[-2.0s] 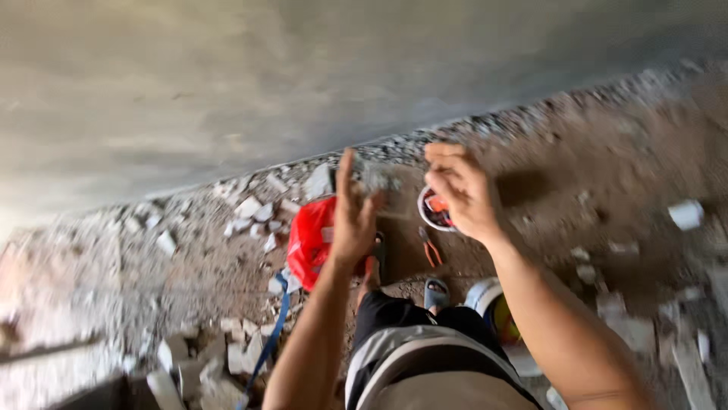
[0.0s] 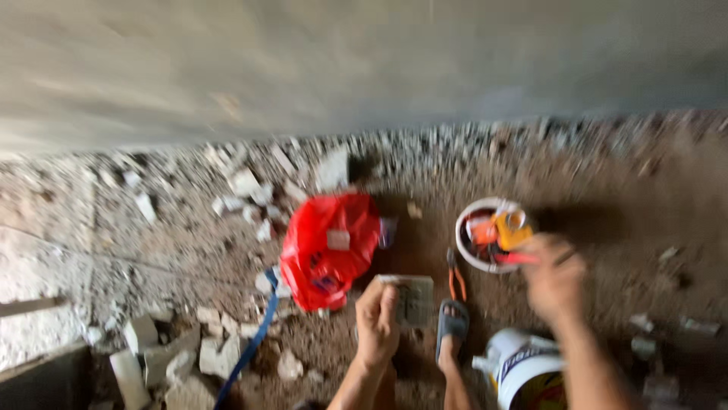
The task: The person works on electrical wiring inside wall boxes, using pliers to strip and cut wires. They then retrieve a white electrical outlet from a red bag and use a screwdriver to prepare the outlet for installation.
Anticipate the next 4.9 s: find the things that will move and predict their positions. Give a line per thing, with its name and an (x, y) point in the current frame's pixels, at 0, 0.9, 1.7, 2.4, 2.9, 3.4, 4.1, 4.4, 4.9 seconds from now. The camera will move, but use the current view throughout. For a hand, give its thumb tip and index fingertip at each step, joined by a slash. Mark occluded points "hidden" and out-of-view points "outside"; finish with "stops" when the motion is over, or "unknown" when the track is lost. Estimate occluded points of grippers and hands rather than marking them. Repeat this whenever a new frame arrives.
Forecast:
white electrical outlet: (406, 300) outside outside (432, 373) outside outside outside outside outside
left hand: (392, 286)/(405, 286) outside outside outside/(351, 405) outside outside outside outside outside/(370, 409)
right hand: (540, 257)/(531, 260) outside outside outside outside outside outside outside outside

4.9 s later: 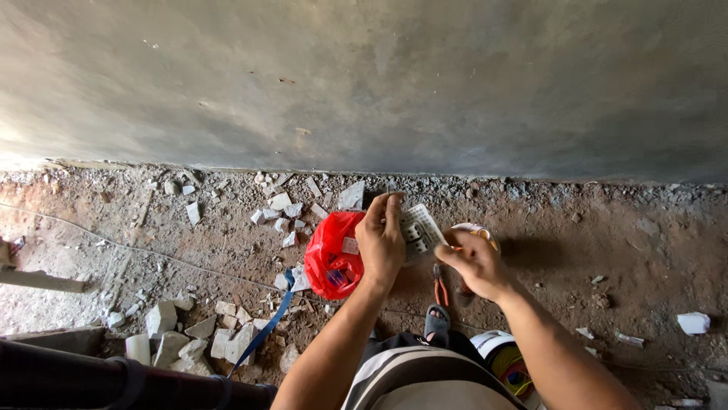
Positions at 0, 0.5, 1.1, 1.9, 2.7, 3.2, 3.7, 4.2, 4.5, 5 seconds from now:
white electrical outlet: (417, 233) (419, 230) (414, 246) (416, 239) (432, 256) (423, 251) (409, 227) (410, 218) (408, 200) (409, 183)
red and black screwdriver: (466, 279) (472, 264) (462, 304) (483, 235) (438, 195) (447, 183) (449, 205) (452, 205) (451, 194) (470, 171)
short piece of wire: (397, 195) (386, 212) (387, 209) (389, 204) (408, 214) (414, 210) (420, 206) (416, 204) (419, 192) (437, 167)
left hand: (392, 200)/(401, 196) (378, 215)/(393, 217) (386, 216)/(397, 211) (384, 209)/(395, 200) (413, 219)/(420, 219) (397, 213)/(409, 207) (378, 208)/(398, 203) (391, 208)/(397, 195) (387, 191)/(391, 177) (384, 174)/(388, 161)
right hand: (442, 248)/(439, 255) (440, 227)/(439, 243) (458, 241)/(443, 257) (460, 229)/(453, 230) (411, 209)/(414, 211) (424, 188)/(424, 195) (425, 213)/(426, 214) (423, 206)/(423, 207) (425, 196)/(428, 195) (444, 166)/(440, 169)

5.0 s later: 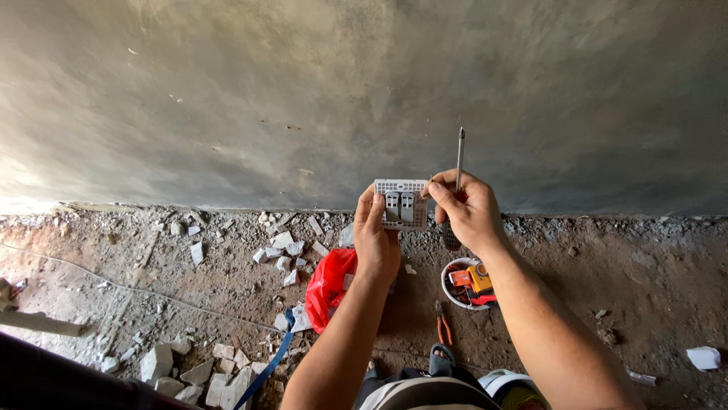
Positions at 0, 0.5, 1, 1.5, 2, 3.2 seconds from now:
white electrical outlet: (400, 204) (409, 209) (410, 210) (409, 210) (413, 217) (441, 205)
red and black screwdriver: (457, 190) (453, 189) (450, 191) (449, 190) (447, 192) (483, 184)
short piece of wire: (425, 188) (418, 190) (415, 193) (417, 189) (416, 192) (446, 186)
left hand: (377, 196)/(381, 184) (386, 200)/(386, 187) (387, 203)/(389, 190) (386, 202)/(388, 190) (395, 204)/(391, 186) (441, 193)/(438, 187)
right hand: (432, 186)/(428, 190) (423, 195)/(422, 193) (422, 196)/(419, 196) (422, 191)/(421, 196) (423, 191)/(425, 193) (454, 188)/(452, 187)

